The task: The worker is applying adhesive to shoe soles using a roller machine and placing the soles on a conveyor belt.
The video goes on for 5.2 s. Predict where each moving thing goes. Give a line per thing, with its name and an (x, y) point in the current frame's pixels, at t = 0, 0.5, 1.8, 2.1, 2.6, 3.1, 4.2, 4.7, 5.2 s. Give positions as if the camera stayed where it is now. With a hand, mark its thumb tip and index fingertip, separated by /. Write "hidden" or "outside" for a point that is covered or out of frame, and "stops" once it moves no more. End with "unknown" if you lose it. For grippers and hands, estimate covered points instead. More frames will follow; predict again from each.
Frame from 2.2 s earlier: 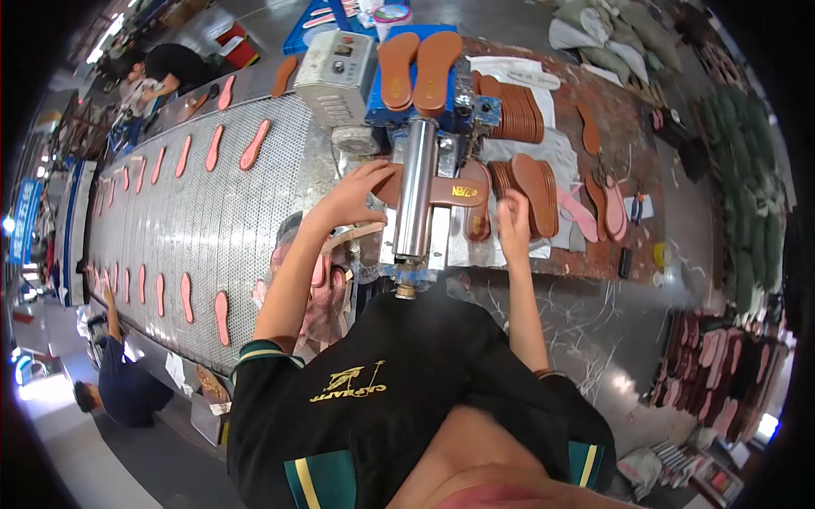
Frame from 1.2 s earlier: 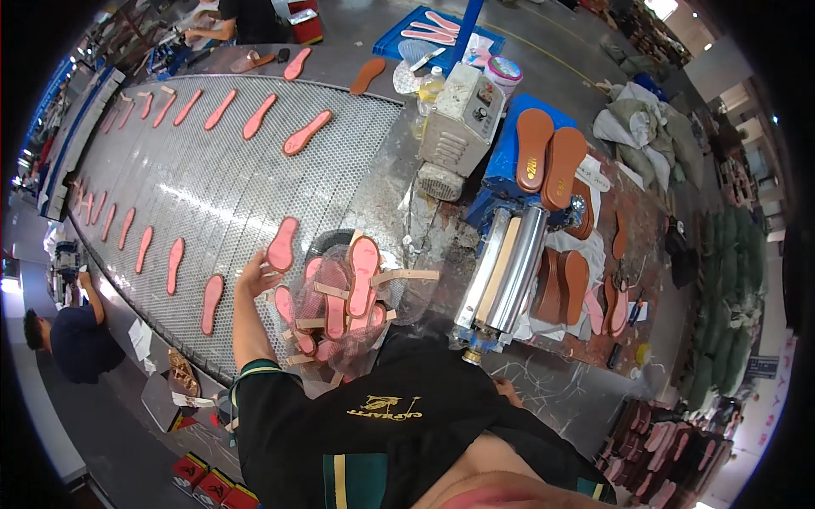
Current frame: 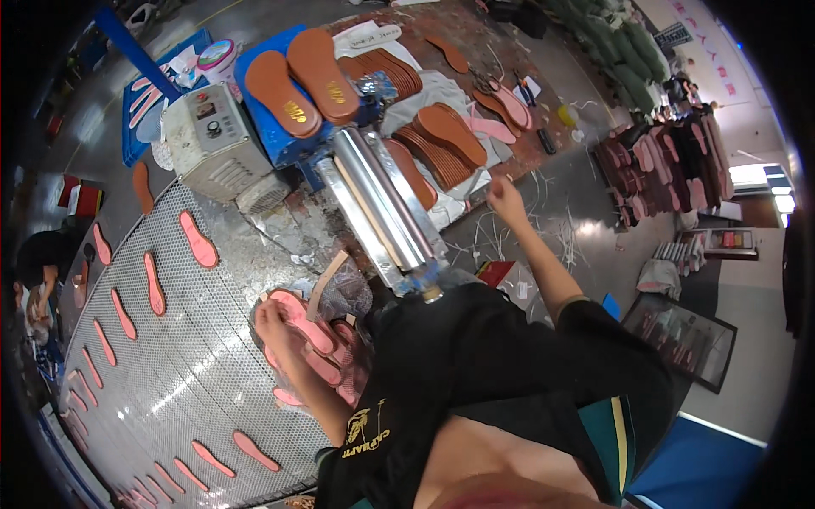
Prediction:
brown sole with pink underside: (452, 135) (451, 131) (310, 256) (316, 379) (296, 451) stops
left hand: (269, 302)/(276, 303) (343, 294)/(349, 296) (324, 280)/(297, 256) (318, 372)/(303, 359) (314, 429)/(313, 423) (427, 294)/(430, 279) (523, 263)/(526, 268) (583, 281)/(567, 273) (601, 280)/(575, 294)
right hand: (489, 195)/(493, 183) (467, 158)/(476, 137) (462, 247)/(460, 247) (460, 230)/(455, 235) (448, 240)/(450, 243) (472, 373)/(483, 355) (534, 322)/(532, 313) (539, 228)/(536, 248) (593, 248)/(578, 249)

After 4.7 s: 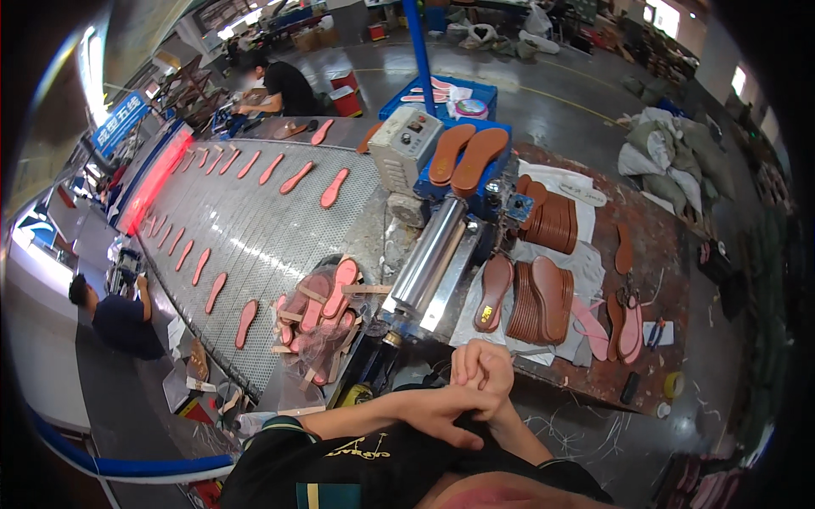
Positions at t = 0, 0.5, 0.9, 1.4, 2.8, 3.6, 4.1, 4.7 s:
brown sole with pink underside: (478, 159) (478, 159) (478, 159) (478, 159) (478, 159) (478, 159) (477, 154) (529, 304)
left hand: (474, 448)/(471, 424) (475, 446)/(448, 434) (457, 484)/(461, 474) (460, 480)/(450, 467) (450, 443)/(477, 384) (400, 317)/(404, 283) (353, 296)/(357, 288) (370, 276)/(376, 269)
right hand: (484, 356)/(471, 375) (495, 404)/(498, 412) (457, 485)/(488, 456) (530, 472)/(496, 466) (406, 406)/(387, 363) (402, 241)/(406, 214) (472, 177)/(494, 163) (574, 300)/(570, 298)

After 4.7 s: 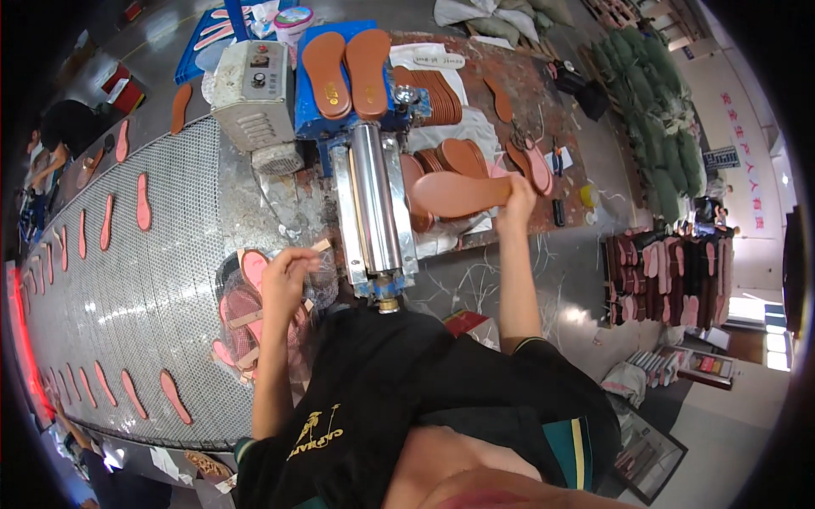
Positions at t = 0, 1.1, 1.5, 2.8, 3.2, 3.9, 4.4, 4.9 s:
brown sole with pink underside: (467, 193) (270, 286) (217, 301) (169, 204) stops
brown sole with pink underside: (466, 159) (466, 159) (466, 159) (469, 171) (481, 180) (364, 216) (272, 287) (190, 377)
left hand: (312, 264)/(311, 251) (269, 305)/(268, 288) (202, 327)/(224, 303) (304, 278)/(301, 271) (305, 246)/(305, 233) (328, 238)/(324, 193) (282, 287)/(280, 271) (197, 386)/(193, 371)
right hand: (511, 175)/(506, 174) (447, 292)/(446, 296) (438, 286)/(437, 291) (476, 203)/(490, 187) (496, 207)/(503, 183) (427, 266)/(426, 258) (441, 288)/(442, 292) (423, 278)/(425, 281)

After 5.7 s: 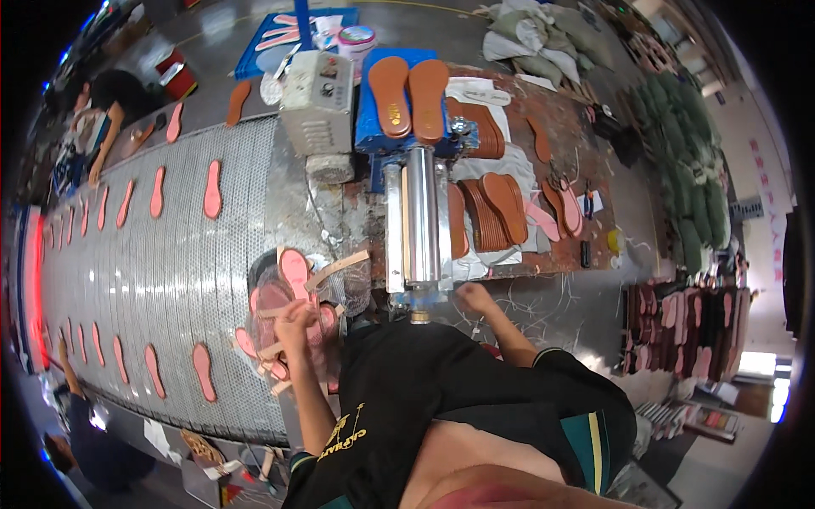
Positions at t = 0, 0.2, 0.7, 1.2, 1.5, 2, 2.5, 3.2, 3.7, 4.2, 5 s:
brown sole with pink underside: (428, 98) (428, 98) (429, 93) (491, 138) (461, 225) (383, 227) (297, 299) (263, 252) (236, 183) stops
brown sole with pink underside: (504, 206) (504, 206) (504, 206) (504, 206) (504, 206) (504, 206) (504, 206) (504, 206) (504, 206) (504, 203) (457, 210)
left hand: (308, 306)/(304, 300) (339, 302)/(339, 296) (330, 305)/(336, 304) (336, 284)/(345, 272) (374, 244)/(374, 211) (357, 249)/(368, 204) (280, 311)/(297, 302) (241, 267)/(256, 260) (243, 244)/(252, 246) (308, 279)/(305, 273) (390, 242)/(391, 197)
right hand: (460, 289)/(460, 294) (484, 227)/(482, 227) (422, 134)/(442, 112) (538, 171)/(536, 161) (505, 223)/(499, 219) (466, 273)/(462, 279) (466, 310)/(464, 314) (468, 311)/(467, 317) (471, 321)/(471, 326) (507, 234)/(521, 225) (480, 234)/(489, 193)

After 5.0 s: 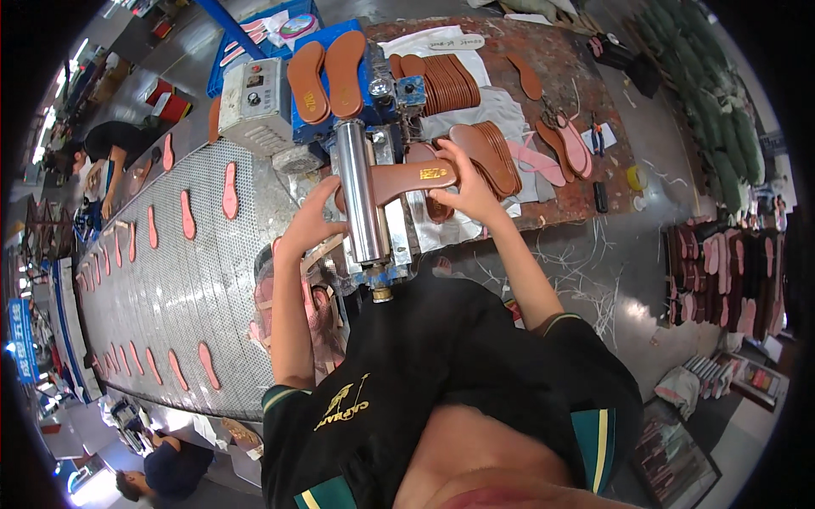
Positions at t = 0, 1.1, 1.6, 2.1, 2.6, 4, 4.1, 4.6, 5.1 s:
brown sole with pink underside: (400, 178) (263, 309) (228, 376) stops
brown sole with pink underside: (481, 154) (481, 154) (481, 154) (481, 154) (479, 151) (310, 222) (306, 238) (274, 278) (287, 308)
left hand: (345, 224)/(337, 179) (266, 314)/(258, 301) (264, 370)/(264, 367) (310, 301)/(305, 297) (343, 297)/(344, 289) (317, 254)/(302, 224) (319, 260)/(310, 236) (277, 285)/(276, 273) (280, 318)/(280, 303)
right hand: (438, 197)/(440, 150) (473, 268)/(465, 265) (468, 263)/(462, 263) (482, 207)/(482, 205) (495, 179)/(513, 161) (474, 280)/(472, 282) (474, 281)/(472, 283) (436, 276)/(437, 276) (446, 277)/(446, 279)

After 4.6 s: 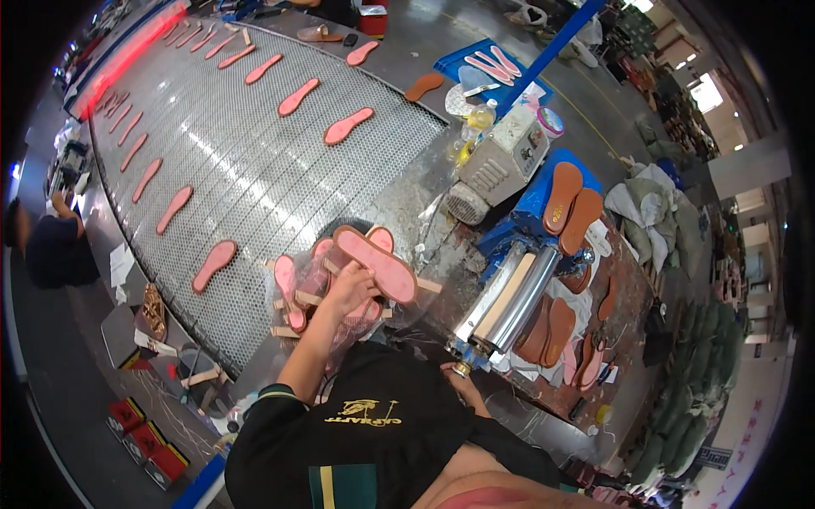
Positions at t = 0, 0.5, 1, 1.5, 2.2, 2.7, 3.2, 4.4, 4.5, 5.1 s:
brown sole with pink underside: (376, 263) (359, 296) (226, 320) (241, 332) (249, 322) (243, 316) (237, 310) stops
brown sole with pink underside: (579, 220) (579, 220) (579, 220) (579, 220) (579, 220) (579, 210) (554, 311) (388, 260) (356, 266) (371, 147)
left hand: (372, 271)/(375, 260) (346, 296)/(353, 284) (216, 324)/(222, 315) (231, 327)/(238, 324) (240, 317)/(252, 314) (268, 302)/(269, 302) (385, 298)/(392, 291) (374, 265)/(383, 258) (336, 259)/(351, 263) (321, 168)/(336, 182)
right hand: (444, 369)/(443, 369) (442, 374)/(439, 374) (432, 368)/(430, 369) (434, 381)/(432, 379) (566, 342)/(568, 334) (543, 202)/(563, 197) (579, 345)/(585, 336) (440, 409)/(436, 410) (444, 409)/(440, 411) (450, 402)/(447, 401)

